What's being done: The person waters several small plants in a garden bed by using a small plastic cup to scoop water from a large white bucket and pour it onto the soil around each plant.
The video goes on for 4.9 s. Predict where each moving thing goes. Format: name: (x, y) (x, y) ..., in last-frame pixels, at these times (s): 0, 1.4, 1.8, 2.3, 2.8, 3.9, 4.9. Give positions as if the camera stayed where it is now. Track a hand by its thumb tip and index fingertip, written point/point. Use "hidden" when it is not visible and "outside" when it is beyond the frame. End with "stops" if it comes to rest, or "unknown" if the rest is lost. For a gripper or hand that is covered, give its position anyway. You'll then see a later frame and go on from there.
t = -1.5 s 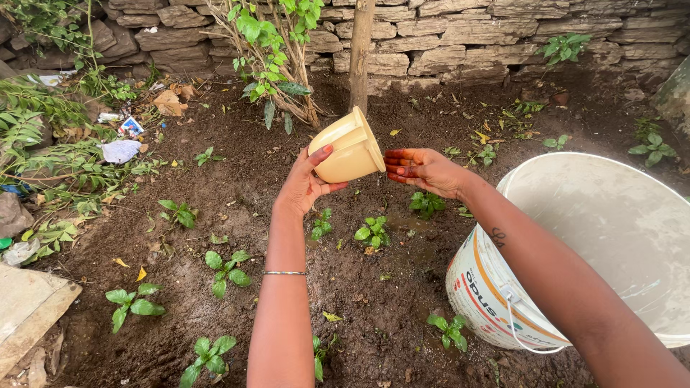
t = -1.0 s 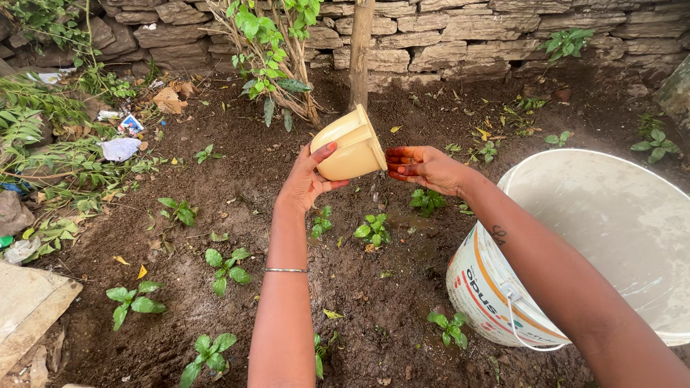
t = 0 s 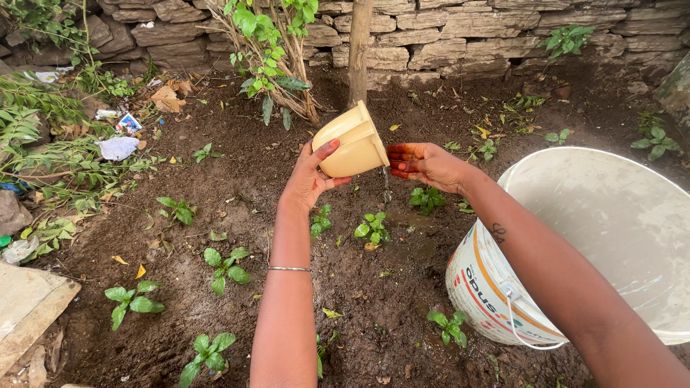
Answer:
small beige plastic cup with handle: (351, 142) (359, 142) (361, 138) (387, 126) (404, 118) (437, 114) (440, 110)
left hand: (334, 141)/(326, 135) (344, 141)/(332, 135) (348, 137)/(334, 131) (376, 127)/(353, 127) (401, 123)/(368, 121) (421, 133)/(411, 121) (412, 129)/(411, 120)
right hand: (399, 165)/(386, 149) (400, 166)/(388, 149) (403, 161)/(391, 145) (425, 149)/(413, 131) (457, 117)/(441, 114) (476, 114)/(464, 110) (474, 115)/(461, 111)

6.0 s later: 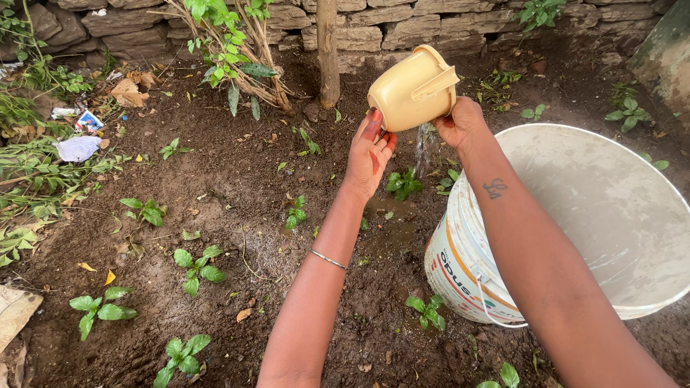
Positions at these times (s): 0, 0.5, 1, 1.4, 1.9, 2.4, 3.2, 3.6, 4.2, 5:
small beige plastic cup with handle: (414, 91) (413, 91) (416, 89) (417, 88) (417, 90) (415, 91) (389, 113) (327, 95) (105, 185) (113, 271)
left hand: (373, 117)/(379, 107) (374, 117)/(380, 107) (377, 116)/(381, 103) (375, 114)/(381, 103) (376, 113)/(384, 104) (371, 110)/(382, 106) (362, 113)/(369, 112) (279, 108)/(312, 101) (47, 213)/(78, 194) (74, 277)/(95, 272)
right hand: (446, 97)/(434, 93) (445, 97)/(432, 93) (448, 95)/(435, 91) (449, 96)/(437, 90) (449, 98)/(438, 95) (445, 100)/(435, 97) (427, 114)/(413, 85) (407, 117)/(398, 117) (409, 158)/(405, 156) (412, 160)/(409, 158)

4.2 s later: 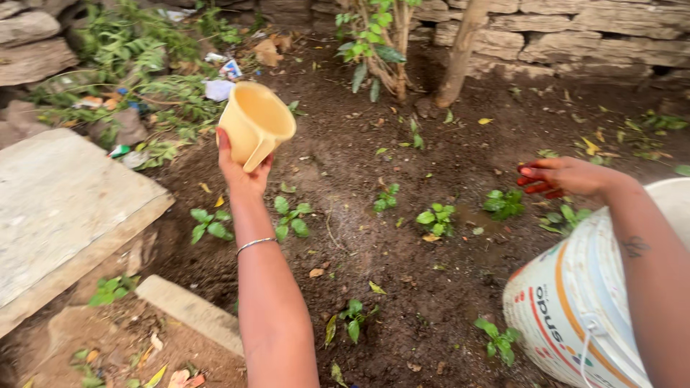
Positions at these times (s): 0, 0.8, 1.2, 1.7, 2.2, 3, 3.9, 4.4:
small beige plastic cup with handle: (256, 124) (235, 196) (245, 205) (250, 200) (253, 188) (465, 126) (583, 100) (668, 271)
left hand: (217, 134)/(234, 127) (212, 191)/(222, 194) (228, 198)/(229, 205) (235, 191)/(230, 200) (244, 178)/(226, 187) (451, 110)/(448, 124) (546, 133)/(528, 142) (685, 286)/(644, 207)
right hand: (528, 171)/(521, 169) (530, 173)/(524, 172) (533, 174)/(525, 172) (533, 176)/(524, 175) (533, 175)/(523, 172) (520, 161)/(552, 91) (597, 141)/(598, 118) (660, 251)/(654, 247)

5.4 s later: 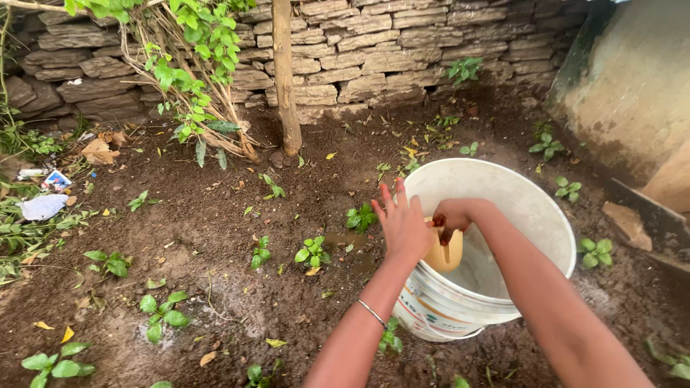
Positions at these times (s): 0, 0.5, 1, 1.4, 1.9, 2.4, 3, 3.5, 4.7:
small beige plastic cup with handle: (443, 246) (502, 179) (560, 166) (563, 185) (575, 188) (584, 193) (591, 194) (577, 186) (577, 193)
left hand: (430, 226)/(415, 202) (464, 234)/(435, 170) (527, 174)/(538, 166) (540, 186)/(526, 185) (577, 206)/(526, 182) (592, 215)/(532, 183) (603, 219)/(545, 181) (586, 208)/(532, 177) (583, 213)/(530, 177)
right hand: (445, 245)/(442, 233) (535, 198)/(519, 171) (609, 173)/(604, 139) (641, 133)/(622, 131) (583, 169)/(576, 163) (589, 178)/(585, 169) (585, 191)/(571, 184) (569, 179)/(551, 180) (540, 210)/(539, 223)

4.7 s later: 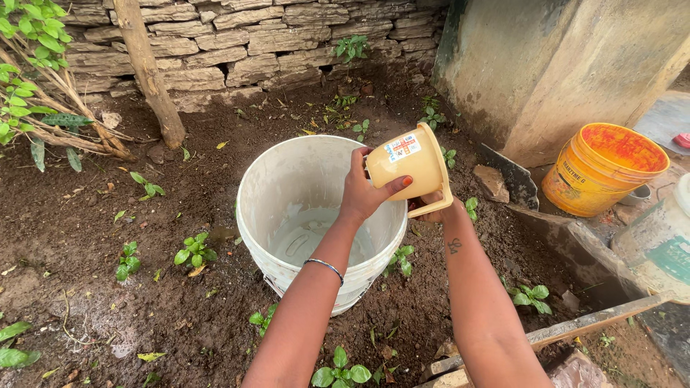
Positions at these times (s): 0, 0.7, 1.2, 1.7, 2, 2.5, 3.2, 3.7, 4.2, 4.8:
small beige plastic cup with handle: (406, 164) (407, 164) (408, 162) (407, 163) (407, 163) (407, 164) (387, 150) (196, 154) (69, 187) (70, 175)
left hand: (408, 182)/(373, 152) (408, 182)/(373, 151) (409, 181)/(374, 151) (410, 181)/(374, 151) (410, 182)/(373, 151) (410, 183)/(375, 152) (376, 157)/(358, 151) (157, 158)/(184, 151) (11, 193)/(70, 195) (23, 181)/(44, 182)
right hand: (406, 182)/(406, 194) (411, 188)/(413, 206) (411, 211)/(415, 217) (409, 209)/(403, 219) (410, 208)/(401, 215) (410, 211)/(401, 217) (444, 149)/(435, 144) (270, 126)/(259, 128) (132, 171)/(126, 177) (168, 152)/(155, 156)

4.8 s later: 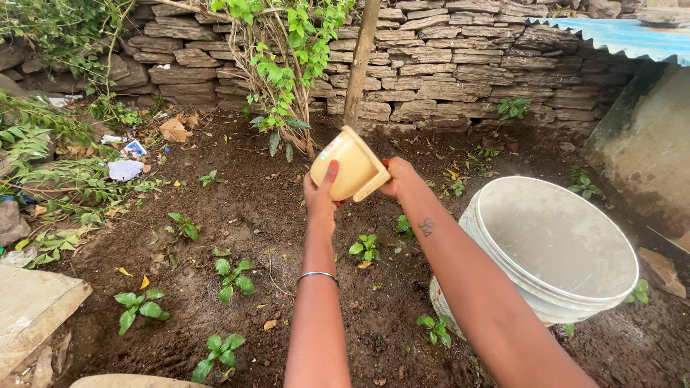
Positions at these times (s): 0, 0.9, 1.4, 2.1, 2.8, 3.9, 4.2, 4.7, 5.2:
small beige plastic cup with handle: (348, 165) (375, 158) (373, 168) (383, 165) (379, 168) (407, 209) (403, 254) (410, 275) (425, 283)
left hand: (333, 162)/(320, 166) (371, 160)/(345, 157) (366, 168)/(343, 171) (385, 167)/(352, 162) (380, 169)/(350, 163) (374, 211)/(394, 210) (370, 260)/(389, 254) (385, 275)/(386, 270) (410, 273)/(401, 263)
right hand: (386, 163)/(373, 164) (400, 159)/(389, 155) (402, 177)/(387, 171) (405, 167)/(393, 166) (400, 174)/(390, 173) (436, 214)/(423, 212) (429, 255)/(417, 254) (431, 288)/(424, 287) (433, 293)/(420, 291)

